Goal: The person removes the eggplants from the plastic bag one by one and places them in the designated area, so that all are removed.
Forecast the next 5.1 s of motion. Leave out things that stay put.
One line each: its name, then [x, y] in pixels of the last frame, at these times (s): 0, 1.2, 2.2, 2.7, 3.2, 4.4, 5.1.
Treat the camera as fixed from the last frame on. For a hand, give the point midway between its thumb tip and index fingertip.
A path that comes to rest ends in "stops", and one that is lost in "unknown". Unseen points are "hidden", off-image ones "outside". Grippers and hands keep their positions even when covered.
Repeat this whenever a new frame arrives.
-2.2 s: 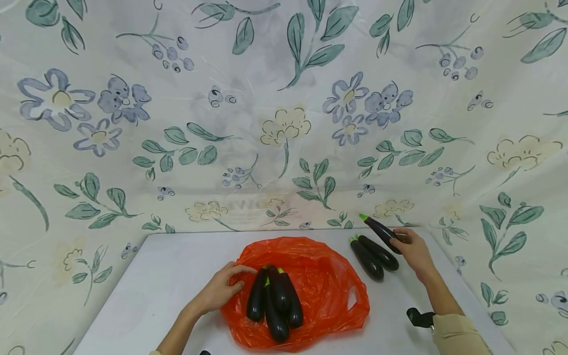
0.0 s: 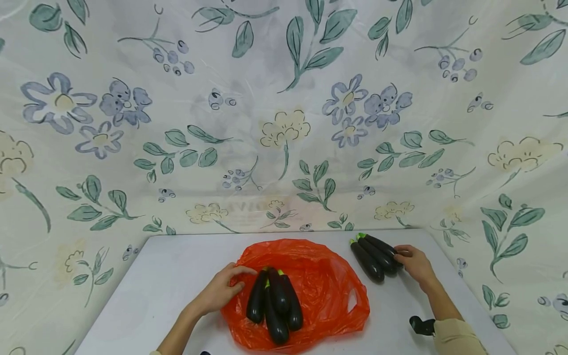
right hand: [379, 250] [381, 251] [381, 251] [383, 248] [381, 241] [365, 233] [347, 232]

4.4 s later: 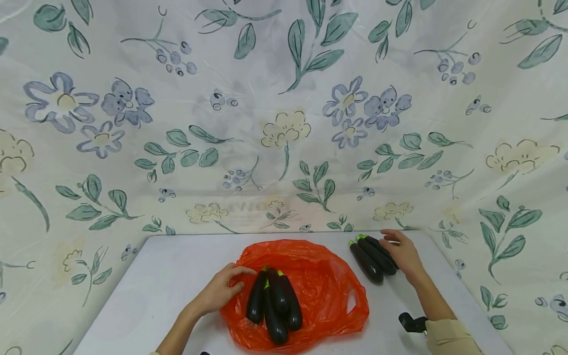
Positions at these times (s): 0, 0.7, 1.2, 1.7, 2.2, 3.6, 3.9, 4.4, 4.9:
right hand: [365, 234] [347, 233] [333, 239] [321, 246] [307, 256] [284, 274] [279, 277] [269, 280] [267, 284]

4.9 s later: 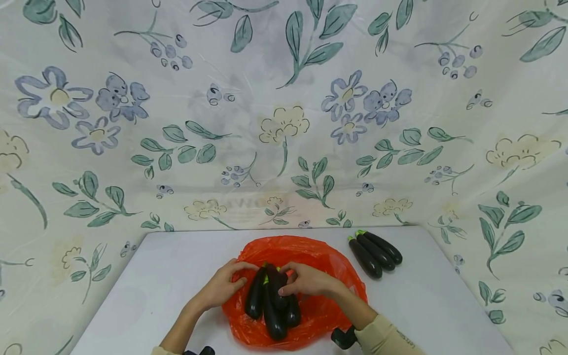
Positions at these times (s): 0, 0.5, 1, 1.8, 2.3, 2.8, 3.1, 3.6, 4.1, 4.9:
dark purple eggplant: [276, 286] [277, 286] [280, 284] [285, 279] [290, 281] [296, 275] [300, 269] [302, 253] [312, 233] [330, 228]
right hand: [266, 280] [263, 285] [267, 283] [274, 280] [281, 282] [291, 275] [296, 270] [300, 256] [307, 238] [324, 230]

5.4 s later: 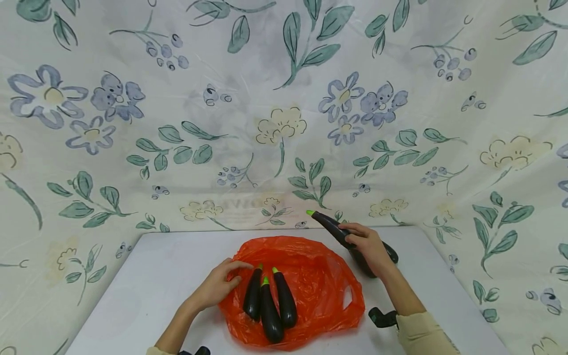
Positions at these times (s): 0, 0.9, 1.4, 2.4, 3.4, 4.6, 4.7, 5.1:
dark purple eggplant: [333, 228] [347, 227] [355, 227] [366, 228] [379, 231] [385, 236] stops
right hand: [327, 230] [342, 232] [350, 230] [362, 229] [376, 233] [382, 240] stops

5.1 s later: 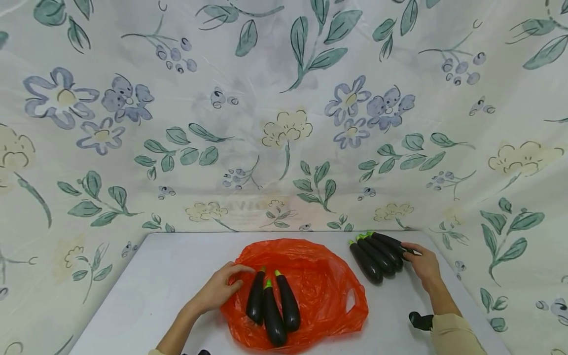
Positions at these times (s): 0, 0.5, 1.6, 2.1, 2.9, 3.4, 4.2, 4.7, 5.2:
right hand: [388, 247] [385, 248] [388, 248] [387, 247] [373, 227] [345, 228] [310, 253] [299, 264] [288, 276]

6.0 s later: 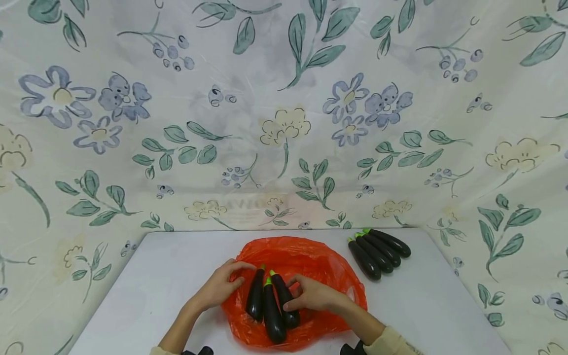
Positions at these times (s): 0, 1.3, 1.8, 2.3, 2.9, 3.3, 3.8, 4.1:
dark purple eggplant: [285, 299] [286, 290] [294, 278] [300, 266] [311, 250] [321, 242] [331, 238] [340, 235]
red plastic bag: [297, 292] [297, 291] [294, 291] [288, 290] [283, 288] stops
left hand: [237, 271] [235, 271] [233, 270] [228, 270] [222, 270] [220, 269] unknown
right hand: [272, 294] [275, 287] [281, 275] [287, 264] [300, 249] [310, 242] [321, 238] [329, 238]

